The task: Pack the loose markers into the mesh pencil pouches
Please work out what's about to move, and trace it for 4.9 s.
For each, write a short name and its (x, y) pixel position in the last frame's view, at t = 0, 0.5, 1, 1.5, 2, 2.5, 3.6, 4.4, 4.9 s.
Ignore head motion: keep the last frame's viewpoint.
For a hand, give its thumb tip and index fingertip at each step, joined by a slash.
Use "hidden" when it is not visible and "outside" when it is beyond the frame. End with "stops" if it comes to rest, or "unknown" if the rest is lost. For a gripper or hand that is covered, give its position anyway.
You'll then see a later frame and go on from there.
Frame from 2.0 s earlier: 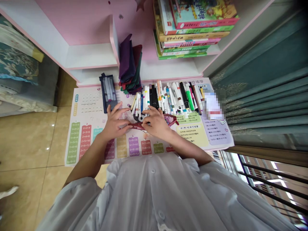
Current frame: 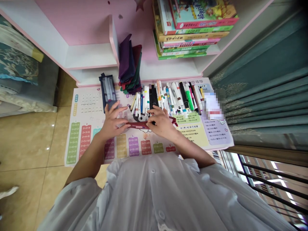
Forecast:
right hand: (148, 123)/(149, 128) (150, 122)/(150, 127) (152, 122)/(152, 128) (153, 122)/(153, 127) (156, 122)/(155, 126) (156, 122)/(156, 127) (160, 121)/(160, 126) (164, 120)/(164, 125) (165, 120)/(165, 125)

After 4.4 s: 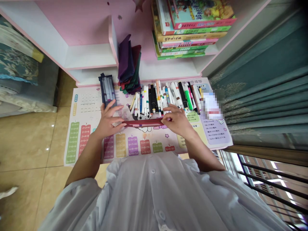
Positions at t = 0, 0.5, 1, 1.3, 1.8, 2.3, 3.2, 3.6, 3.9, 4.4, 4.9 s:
red mesh pencil pouch: (147, 123) (147, 123) (147, 122) (146, 122) (146, 122) (146, 122) (147, 121) (147, 122) (150, 123) (122, 112) (107, 102)
left hand: (126, 123)/(122, 124) (126, 123)/(122, 124) (126, 123)/(122, 124) (125, 123)/(122, 124) (125, 123)/(122, 124) (125, 123)/(122, 124) (124, 123)/(121, 124) (128, 126)/(125, 124) (137, 126)/(135, 124) (107, 122)/(109, 125) unknown
right hand: (163, 120)/(163, 125) (164, 120)/(164, 125) (166, 120)/(166, 124) (167, 120)/(167, 123) (168, 119)/(169, 122) (171, 118)/(171, 121) (174, 117)/(174, 120) (174, 117)/(173, 121) (173, 118)/(172, 123) (153, 124)/(151, 122) (137, 132)/(132, 132)

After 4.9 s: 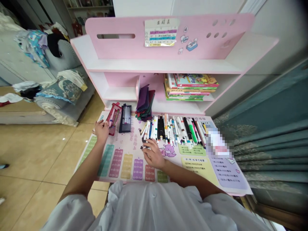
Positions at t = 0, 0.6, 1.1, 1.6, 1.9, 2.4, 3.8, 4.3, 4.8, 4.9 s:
red mesh pencil pouch: (125, 123) (116, 116) stops
purple mesh pencil pouch: (143, 98) (143, 98) (143, 98) (146, 98) (144, 94) (159, 130) (148, 145) stops
right hand: (145, 153)/(141, 152) (143, 155)/(141, 155) (143, 155)/(141, 155) (144, 155)/(141, 155) (144, 154)/(141, 154) (153, 156)/(149, 155) (169, 149)/(167, 148) stops

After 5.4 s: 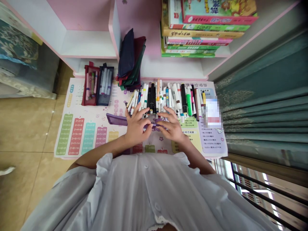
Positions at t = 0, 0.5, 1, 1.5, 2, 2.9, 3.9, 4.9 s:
left hand: (150, 124)/(148, 127) (149, 124)/(147, 127) (148, 124)/(146, 128) (147, 124)/(145, 127) (146, 123)/(144, 127) (145, 123)/(142, 127) (142, 122)/(140, 126) (140, 120)/(138, 125)

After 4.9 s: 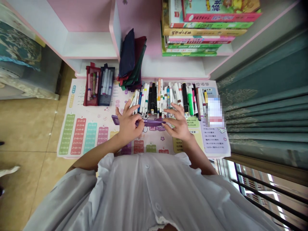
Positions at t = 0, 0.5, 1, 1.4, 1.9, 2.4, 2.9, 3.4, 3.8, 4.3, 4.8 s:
left hand: (141, 120)/(139, 125) (139, 120)/(137, 124) (136, 119)/(135, 124) (133, 118)/(132, 123) (131, 118)/(130, 122) (129, 118)/(127, 122) (125, 118)/(124, 121) (123, 118)/(122, 121) (120, 118)/(120, 121) (118, 119)/(117, 122) (116, 119)/(115, 122)

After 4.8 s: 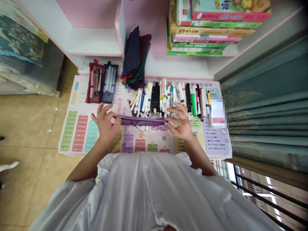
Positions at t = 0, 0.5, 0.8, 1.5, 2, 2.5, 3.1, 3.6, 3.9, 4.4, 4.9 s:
purple mesh pencil pouch: (141, 121) (141, 121) (141, 121) (140, 121) (141, 121) (133, 128) (124, 117) (126, 119) stops
peach marker: (163, 88) (163, 88) (163, 88) (163, 88) (163, 88) (163, 88) (163, 88) (163, 88) (163, 88) (163, 88) (154, 94)
left hand: (118, 117)/(118, 120) (116, 117)/(115, 120) (115, 116)/(114, 120) (111, 116)/(111, 119) (114, 116)/(112, 117) (129, 128)/(123, 133) (119, 115)/(118, 122) (121, 116)/(120, 124) stops
right hand: (166, 122)/(165, 122) (166, 122)/(166, 122) (166, 122)/(165, 122) (166, 121)/(165, 122) (167, 122)/(166, 122) (154, 115)/(153, 114) (132, 122)/(134, 126) (142, 114)/(144, 118) (160, 95)/(163, 97) (160, 95)/(164, 91) (154, 104)/(154, 107)

